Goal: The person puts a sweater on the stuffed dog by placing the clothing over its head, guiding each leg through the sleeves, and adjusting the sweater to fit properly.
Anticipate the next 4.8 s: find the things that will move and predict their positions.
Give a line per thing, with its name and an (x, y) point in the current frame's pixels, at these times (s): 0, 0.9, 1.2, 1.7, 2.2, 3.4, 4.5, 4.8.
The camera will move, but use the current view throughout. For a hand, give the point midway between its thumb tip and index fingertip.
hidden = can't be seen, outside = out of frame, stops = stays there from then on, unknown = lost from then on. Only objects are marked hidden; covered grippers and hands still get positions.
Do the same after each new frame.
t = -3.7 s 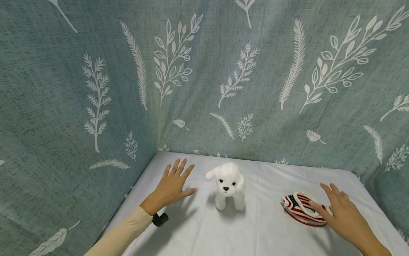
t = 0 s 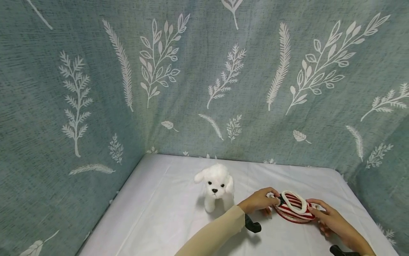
red and white striped sweater: (294, 207) (293, 207) (293, 206) (292, 204) (292, 202) (291, 188) (261, 172) (248, 169)
left hand: (274, 199) (274, 200) (274, 200) (272, 197) (271, 196) (269, 182) (239, 168) (226, 165)
right hand: (301, 203) (299, 205) (299, 205) (299, 202) (299, 199) (302, 188) (272, 172) (259, 169)

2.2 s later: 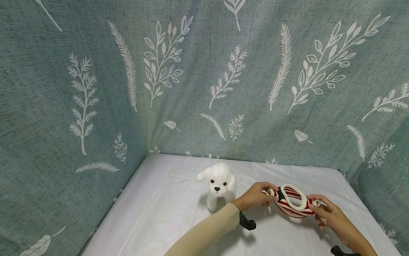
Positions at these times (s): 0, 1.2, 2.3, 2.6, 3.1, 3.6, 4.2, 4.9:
red and white striped sweater: (293, 201) (293, 186) (262, 170) (249, 167) (233, 166) (223, 168) (221, 171) (220, 174)
left hand: (273, 195) (270, 180) (241, 166) (228, 163) (212, 162) (202, 164) (200, 167) (210, 161)
right hand: (301, 198) (303, 187) (273, 170) (260, 167) (242, 166) (232, 167) (229, 170) (219, 167)

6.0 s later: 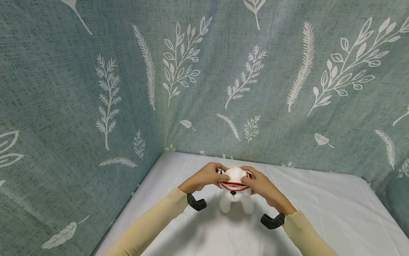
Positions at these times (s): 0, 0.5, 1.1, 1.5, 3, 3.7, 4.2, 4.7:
red and white striped sweater: (235, 184) (237, 185) (237, 186) (239, 188) (238, 192) (239, 194) (237, 191) (239, 190)
right hand: (234, 172) (238, 172) (238, 175) (241, 176) (241, 178) stops

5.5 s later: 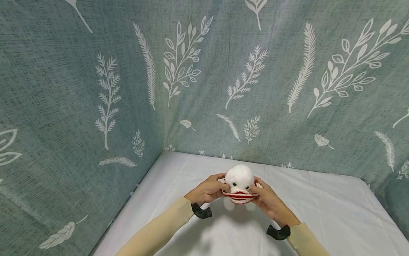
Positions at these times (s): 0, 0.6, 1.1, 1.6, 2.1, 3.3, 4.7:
left hand: (226, 182) (227, 183) (227, 183) (226, 185) (226, 182) (227, 187) (235, 180)

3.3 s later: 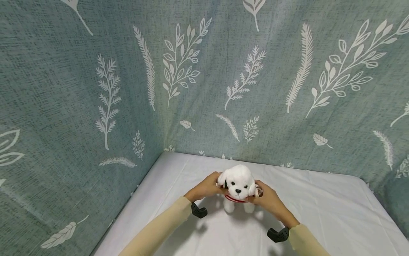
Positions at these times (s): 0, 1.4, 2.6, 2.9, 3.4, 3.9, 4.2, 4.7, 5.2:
white stuffed dog: (238, 188) (243, 186) (243, 203) (243, 203) (244, 206) (244, 208) stops
red and white striped sweater: (238, 199) (243, 190) (245, 190) (246, 189) (247, 188) (254, 191) (252, 189) (257, 193) (253, 193)
left hand: (227, 187) (234, 180) (234, 189) (233, 189) (244, 190) (249, 200) (250, 199) (244, 199) (244, 191)
right hand: (241, 189) (244, 187) (244, 191) (245, 192) (255, 191) (254, 199) (252, 196) (258, 193) (253, 194)

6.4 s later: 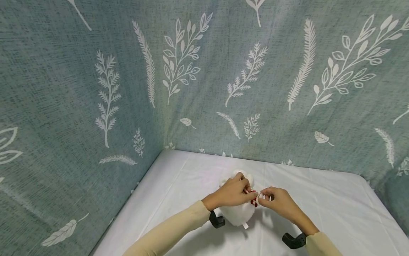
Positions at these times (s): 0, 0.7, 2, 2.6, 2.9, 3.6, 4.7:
white stuffed dog: (240, 207) (241, 206) (243, 206) (244, 203) (245, 202) stops
red and white striped sweater: (253, 197) (251, 196) (248, 196) (248, 196) (251, 195) (248, 190) (245, 187)
left hand: (246, 194) (244, 196) (237, 193) (239, 192) (238, 185) (235, 191) (237, 184)
right hand: (252, 198) (253, 201) (256, 198) (257, 199) (263, 203) (253, 198) (240, 193)

